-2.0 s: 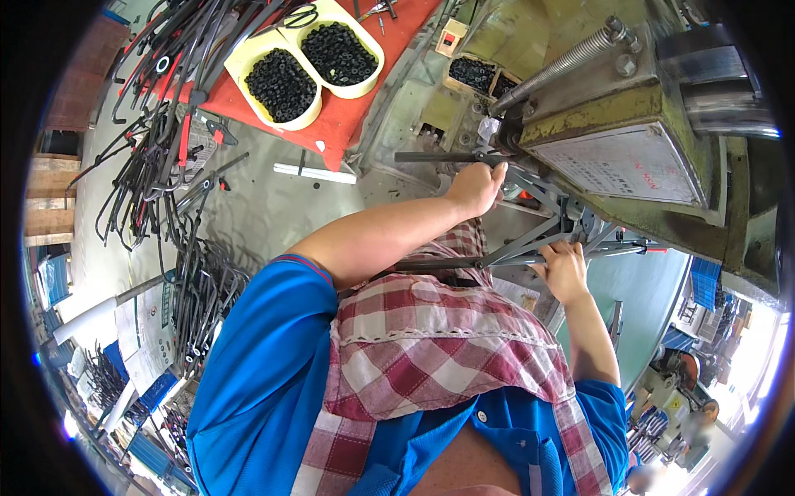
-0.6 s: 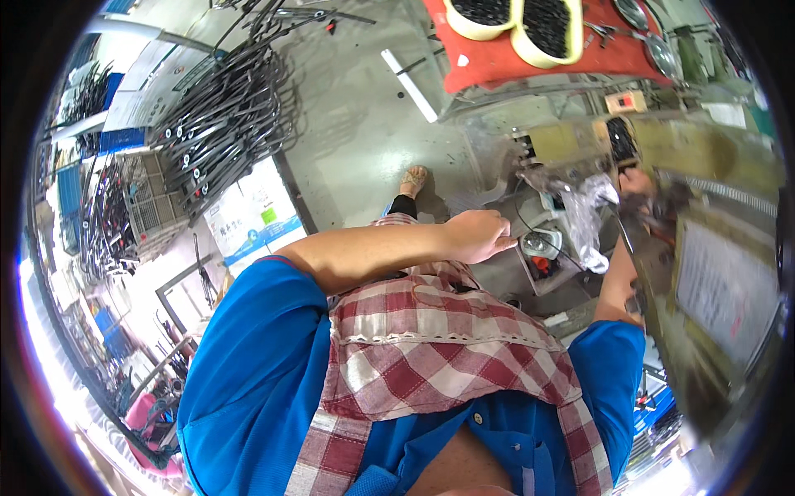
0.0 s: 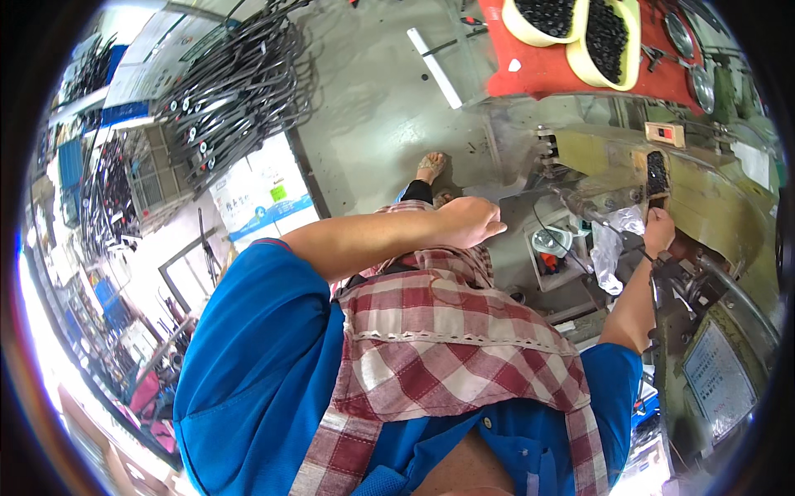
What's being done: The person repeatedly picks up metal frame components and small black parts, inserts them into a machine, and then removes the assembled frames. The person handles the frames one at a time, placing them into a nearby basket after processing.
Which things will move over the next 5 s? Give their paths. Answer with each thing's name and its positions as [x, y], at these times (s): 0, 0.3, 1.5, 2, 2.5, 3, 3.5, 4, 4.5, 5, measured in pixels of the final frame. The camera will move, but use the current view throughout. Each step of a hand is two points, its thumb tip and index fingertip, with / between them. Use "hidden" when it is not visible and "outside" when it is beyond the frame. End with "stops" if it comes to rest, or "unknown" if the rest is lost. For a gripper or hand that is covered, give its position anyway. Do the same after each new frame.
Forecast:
black hinged curved tube frame: hidden hidden hidden [232, 96] [240, 89] [293, 138] [410, 243] [534, 318] [592, 274] [599, 253]
left hand: [502, 231]/[492, 225] [471, 242]/[463, 238] [342, 161]/[344, 164] [267, 100]/[268, 112] [254, 79]/[257, 91] [303, 165]/[301, 147] [390, 208]/[402, 205] [524, 314]/[536, 299] [600, 236]/[613, 223] [606, 235]/[616, 224]
right hand: [650, 209]/[652, 208] [661, 195]/[663, 194] [666, 269]/[662, 270] [481, 206]/[485, 202] [292, 93]/[295, 88] [303, 136]/[322, 146] [434, 342]/[442, 346] [527, 350]/[532, 348] [582, 328]/[587, 339] [590, 320]/[598, 322]

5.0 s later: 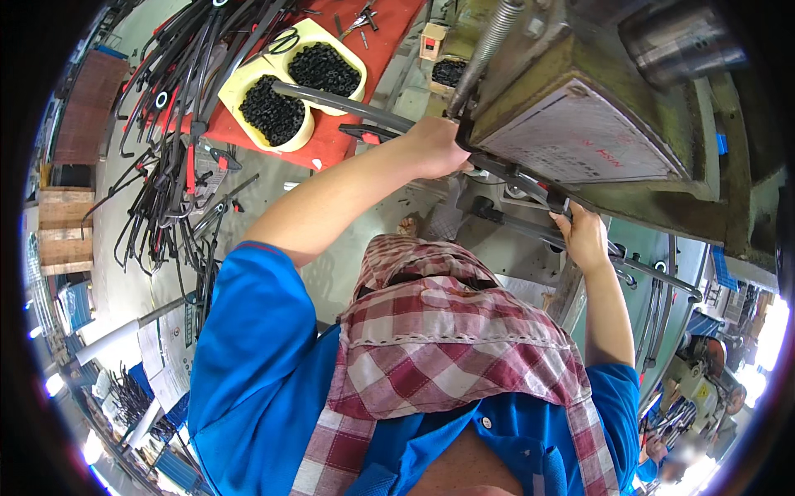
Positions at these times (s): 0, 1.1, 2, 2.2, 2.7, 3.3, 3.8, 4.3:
black hinged curved tube frame: [503, 171] [452, 180] [498, 151] [540, 164] [558, 176] [562, 163] stops
black linkage frame with red clips: [661, 301] [661, 301] [661, 301] [661, 301] [685, 258] [621, 342] [589, 367] [586, 358]
left hand: [472, 167]/[470, 150] [329, 98]/[332, 96] [459, 157]/[456, 145] [426, 134]/[418, 129] [410, 135]/[404, 141] [431, 168]/[415, 173] [584, 322]/[589, 309] [612, 340]/[615, 326]
right hand: [553, 216]/[566, 206] [555, 205]/[559, 193] [600, 219]/[614, 203] [638, 233]/[649, 227] [676, 282]/[677, 292] [633, 372]/[618, 376] [582, 389]/[580, 390] [598, 353]/[596, 367]

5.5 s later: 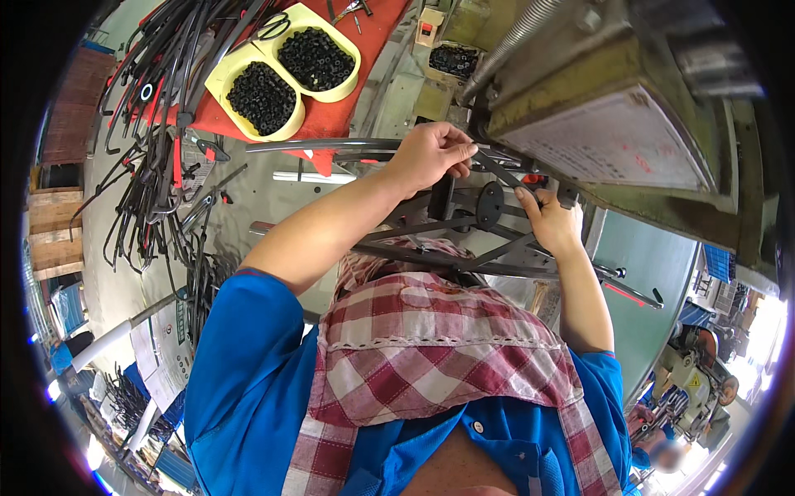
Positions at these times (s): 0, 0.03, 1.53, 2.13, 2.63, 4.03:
black hinged curved tube frame: [487, 159] [486, 157] [469, 143] [469, 143] [469, 143] [563, 205]
black linkage frame with red clips: [487, 226] [486, 224] [491, 224] [506, 235] [528, 242] [559, 260]
left hand: [472, 152]/[466, 156] [470, 149]/[465, 152] [450, 62]/[447, 64] [448, 55]/[451, 55] [441, 53]/[442, 53] [476, 152]/[452, 139]
right hand: [522, 195]/[540, 212] [518, 192]/[536, 209] [518, 197]/[528, 190] [538, 220]/[558, 244] [560, 231]/[575, 254] [603, 250]/[609, 276]

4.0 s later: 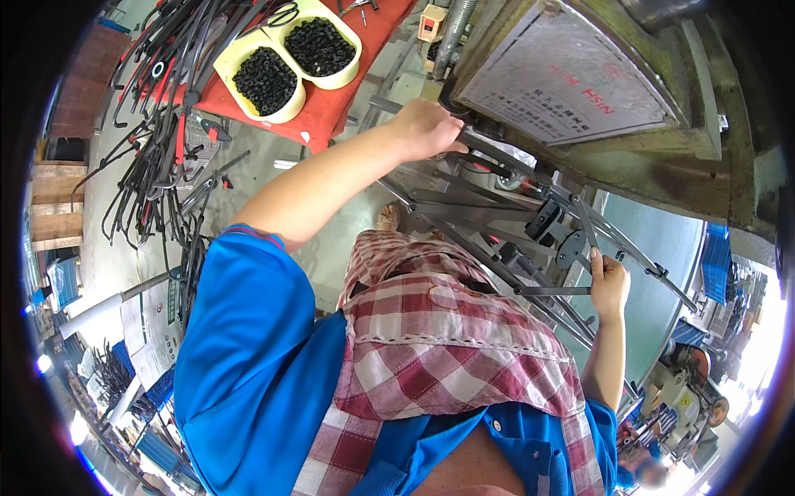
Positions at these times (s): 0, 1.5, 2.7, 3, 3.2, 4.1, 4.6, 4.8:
black hinged curved tube frame: [540, 182] [528, 174] [491, 165] [515, 185] [585, 242] [644, 323] [677, 376] [706, 431]
black linkage frame with red clips: [547, 258] [541, 249] [530, 255] [527, 257] [532, 281] [562, 342] [633, 357] [667, 386]
left hand: [466, 142]/[444, 129] [458, 135]/[452, 135] [448, 141]/[445, 137] [458, 137]/[444, 129] [451, 170]/[426, 159] [607, 277]/[587, 278] [605, 365]/[623, 343] [629, 395]/[672, 369]
right hand: [593, 249]/[599, 277] [593, 241]/[597, 276] [573, 255]/[575, 285] [578, 256]/[577, 286] [582, 279]/[579, 305] [573, 378]/[565, 356] [628, 371]/[636, 340] [660, 400]/[678, 362]

